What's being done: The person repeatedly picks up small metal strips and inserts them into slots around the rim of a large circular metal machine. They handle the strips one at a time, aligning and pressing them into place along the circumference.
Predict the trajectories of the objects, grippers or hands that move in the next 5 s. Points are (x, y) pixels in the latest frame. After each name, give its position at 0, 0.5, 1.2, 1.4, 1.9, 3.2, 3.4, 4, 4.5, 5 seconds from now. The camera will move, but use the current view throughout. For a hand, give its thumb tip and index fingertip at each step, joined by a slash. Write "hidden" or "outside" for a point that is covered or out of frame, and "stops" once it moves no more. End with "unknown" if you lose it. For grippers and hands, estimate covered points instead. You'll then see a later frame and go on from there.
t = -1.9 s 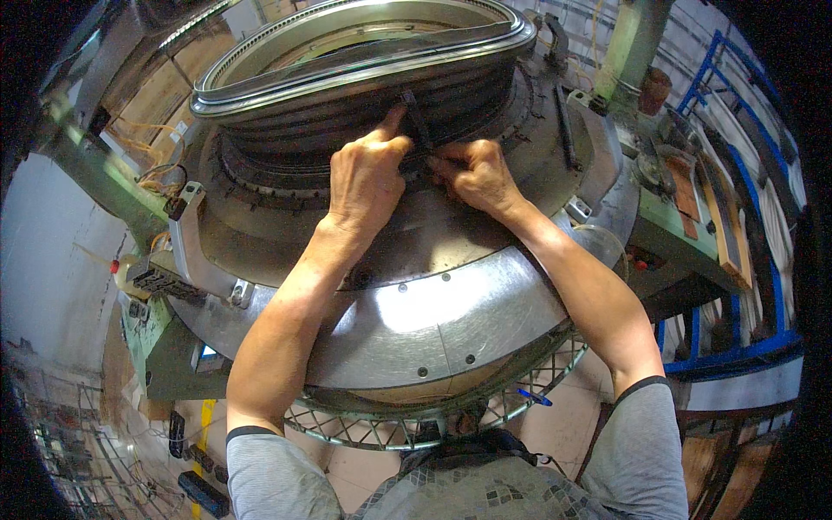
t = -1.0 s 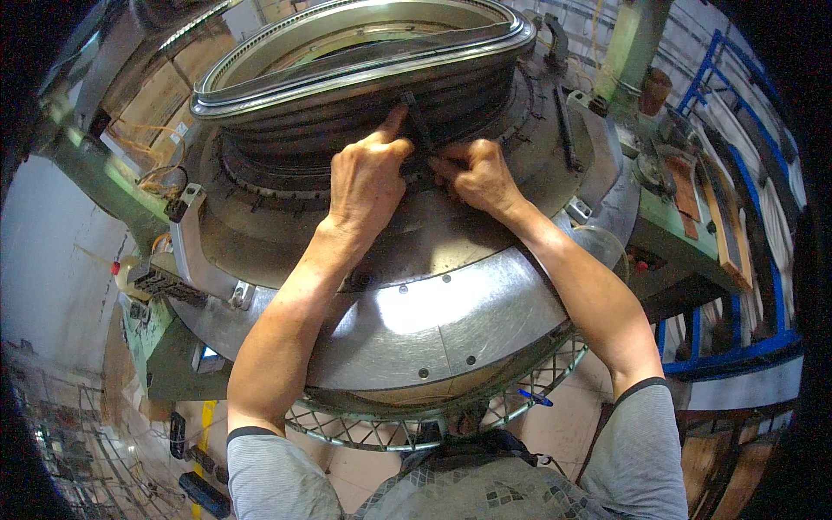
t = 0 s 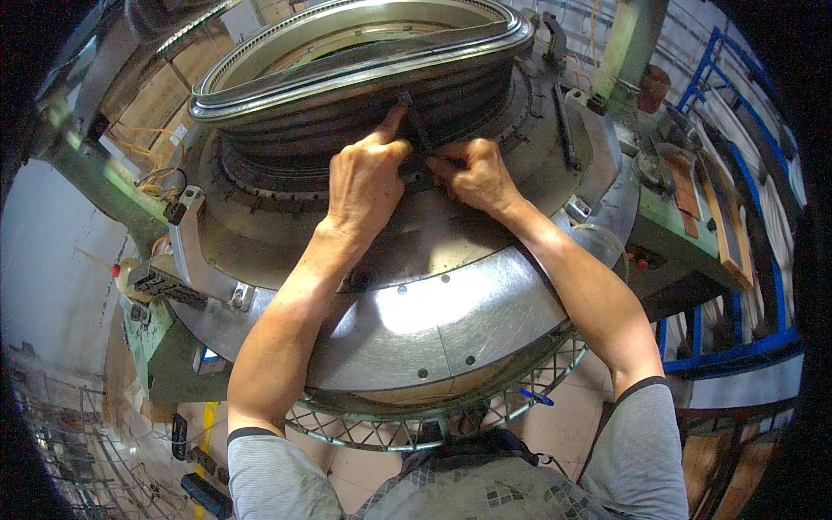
small bunch of thin metal strips: (416, 122) (416, 122) (417, 121) (417, 122) (417, 123) (416, 124) (416, 122) (419, 158) (411, 123) hidden
left hand: (385, 164)/(396, 158) (385, 165)/(398, 158) (386, 163)/(399, 159) (386, 164)/(397, 161) (386, 166)/(401, 157) (384, 167)/(397, 160) (387, 165)/(397, 160) (386, 168)/(385, 166) (373, 145)/(402, 87) (359, 151)/(391, 99)
right hand: (432, 159)/(435, 161) (431, 159)/(435, 162) (433, 158)/(437, 162) (433, 158)/(435, 161) (431, 157)/(434, 161) (431, 157)/(435, 159) (433, 157)/(437, 160) (442, 187)/(440, 183) (404, 129)/(413, 127) (403, 131)/(435, 127)

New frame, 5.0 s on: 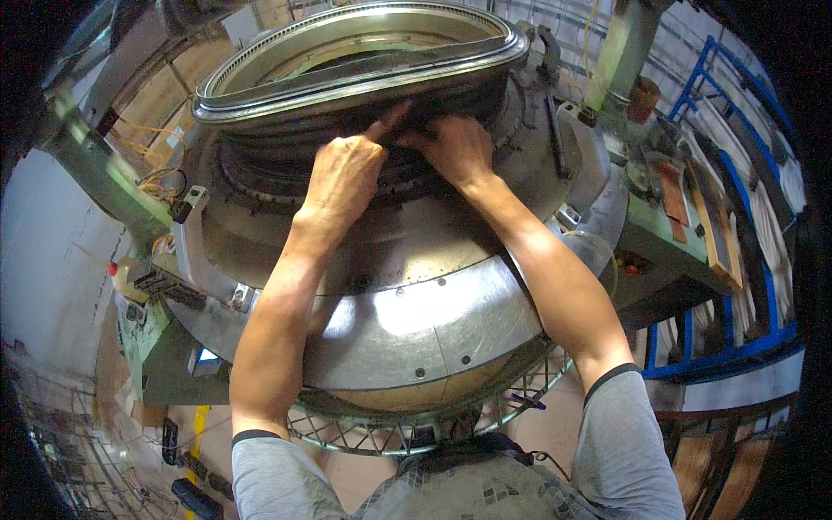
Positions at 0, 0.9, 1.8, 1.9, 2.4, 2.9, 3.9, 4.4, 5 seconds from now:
small bunch of thin metal strips: hidden hidden hidden hidden (403, 137) (403, 136) (394, 156) (395, 158) (421, 153)
left hand: (359, 158)/(392, 108) (361, 158)/(399, 111) (360, 165)/(397, 107) (360, 165)/(396, 108) (363, 162)/(396, 130) (364, 159)/(384, 144) (393, 155)/(400, 148) (391, 158)/(396, 147) (377, 160)/(389, 132)
right hand: (401, 140)/(431, 136) (417, 158)/(426, 159) (411, 150)/(425, 154) (409, 151)/(419, 154) (411, 134)/(401, 128) (417, 128)/(401, 118) (415, 192)/(410, 197) (413, 193)/(412, 203) (439, 176)/(442, 176)

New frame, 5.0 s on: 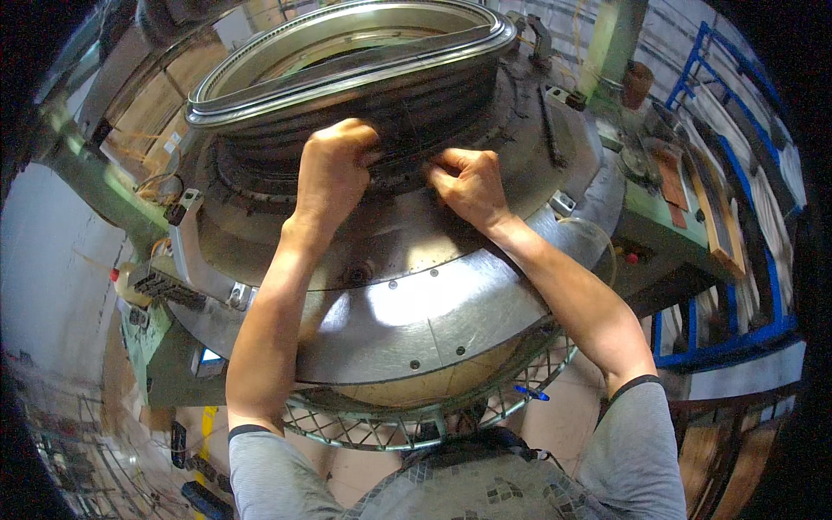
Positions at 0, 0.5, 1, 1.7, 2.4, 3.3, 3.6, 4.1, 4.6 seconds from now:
small bunch of thin metal strips: (411, 146) (414, 148) (412, 151) hidden hidden (313, 172) (314, 218) (333, 262) (356, 312)
left hand: (367, 155)/(378, 126) (359, 164)/(373, 153) (361, 167)/(396, 130) (354, 170)/(359, 172) (345, 163)/(352, 159) (314, 175)/(311, 171) (301, 221)/(296, 200) (129, 355)/(121, 349) (129, 341)/(122, 338)
right hand: (430, 168)/(433, 168) (434, 172)/(438, 173) (427, 169)/(435, 170) (405, 124)/(414, 123) (405, 151)/(425, 146) (325, 213)/(331, 215) (335, 240)/(330, 226) (398, 286)/(403, 278) (365, 333)/(372, 325)

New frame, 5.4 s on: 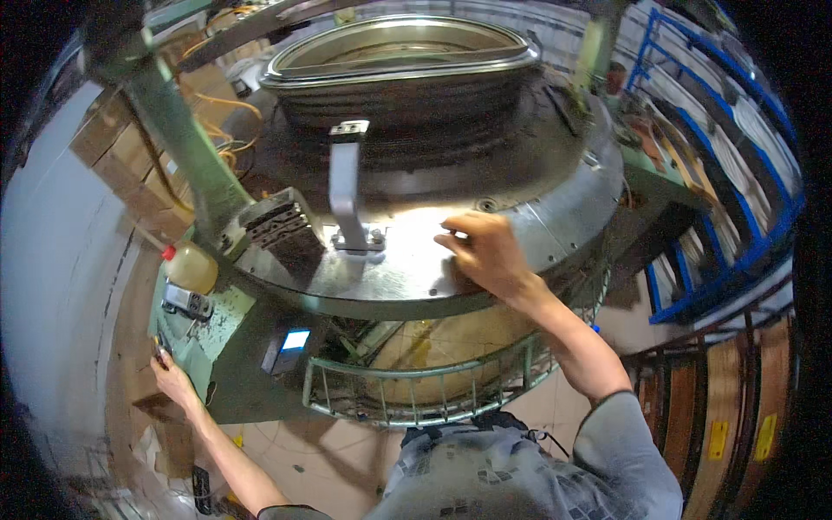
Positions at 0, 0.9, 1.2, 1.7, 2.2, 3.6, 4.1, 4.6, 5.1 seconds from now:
small bunch of thin metal strips: (446, 230) (521, 210) (525, 208) (528, 209) (530, 208) (531, 208) (530, 208) (528, 209) hidden
left hand: (162, 350)/(153, 356) (157, 354)/(144, 356) (157, 353)/(142, 357) (157, 353)/(142, 359) (158, 351)/(140, 360) (151, 359)/(140, 362) (153, 358)/(141, 361) (153, 358)/(141, 361) (193, 340)/(176, 330)
right hand: (440, 236)/(448, 230) (523, 216)/(521, 218) (526, 213)/(521, 218) (527, 214)/(524, 217) (530, 213)/(526, 216) (533, 213)/(530, 219) (531, 213)/(529, 217) (529, 214)/(528, 215) (533, 250)/(533, 241)

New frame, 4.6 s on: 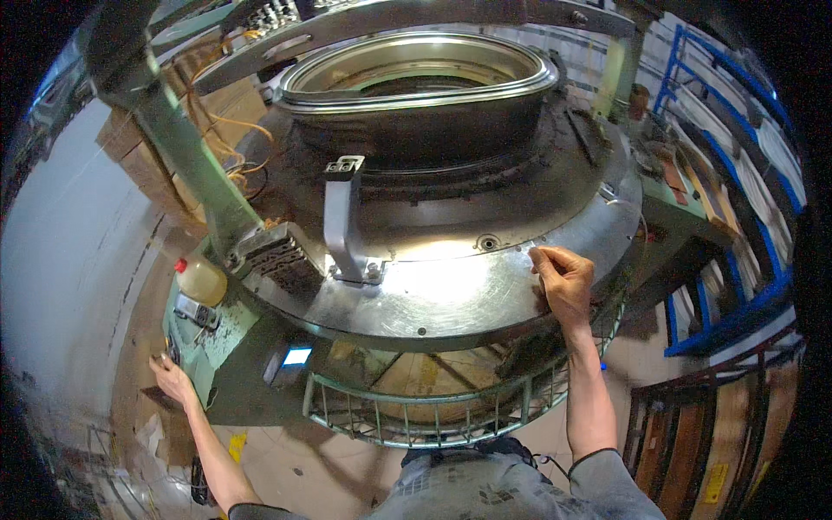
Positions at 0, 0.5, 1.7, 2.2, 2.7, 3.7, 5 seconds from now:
wide stack of thin metal strips: hidden hidden hidden hidden (708, 196) (702, 230) (608, 384)
left hand: (163, 356)/(151, 357) (197, 350)/(183, 338) (720, 229)/(716, 211) (712, 213)/(703, 196) (710, 212)/(702, 191) (711, 240)/(704, 234) (618, 389)/(598, 380)
right hand: (533, 253)/(533, 253) (528, 295)/(528, 287) (724, 201)/(723, 208) (710, 196)/(709, 199) (710, 197)/(708, 194) (714, 256)/(715, 252) (602, 374)/(589, 361)

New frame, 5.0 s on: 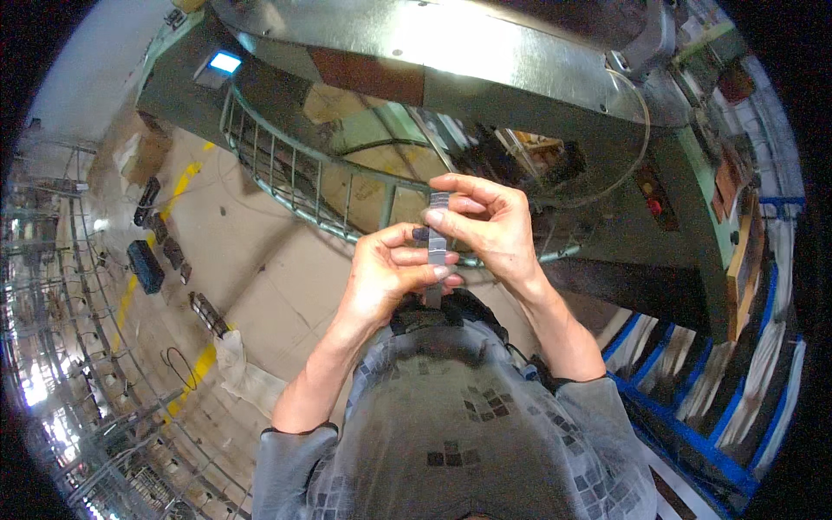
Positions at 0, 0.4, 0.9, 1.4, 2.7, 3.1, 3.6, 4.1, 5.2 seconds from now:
wide stack of thin metal strips: (437, 244) (426, 225) (351, 166) (326, 196) (331, 181) (319, 167) (323, 160) (334, 186) (286, 131)
blue air blow gun: (499, 263) (499, 263) (499, 263) (499, 263) (421, 284) (379, 262) (388, 260) (494, 255) (389, 173)
left hand: (444, 264)/(437, 234) (432, 244)/(427, 225) (349, 181)/(359, 160) (332, 191)/(350, 178) (326, 195)/(340, 148) (319, 154)/(297, 106) (314, 141)/(295, 107) (332, 169)/(323, 130) (282, 136)/(296, 126)
right hand: (432, 217)/(433, 189) (424, 195)/(422, 178) (353, 139)/(368, 137) (347, 159)/(347, 165) (402, 295)/(406, 298) (359, 271)/(380, 277) (364, 271)/(387, 277) (482, 251)/(497, 250) (291, 113)/(297, 116)

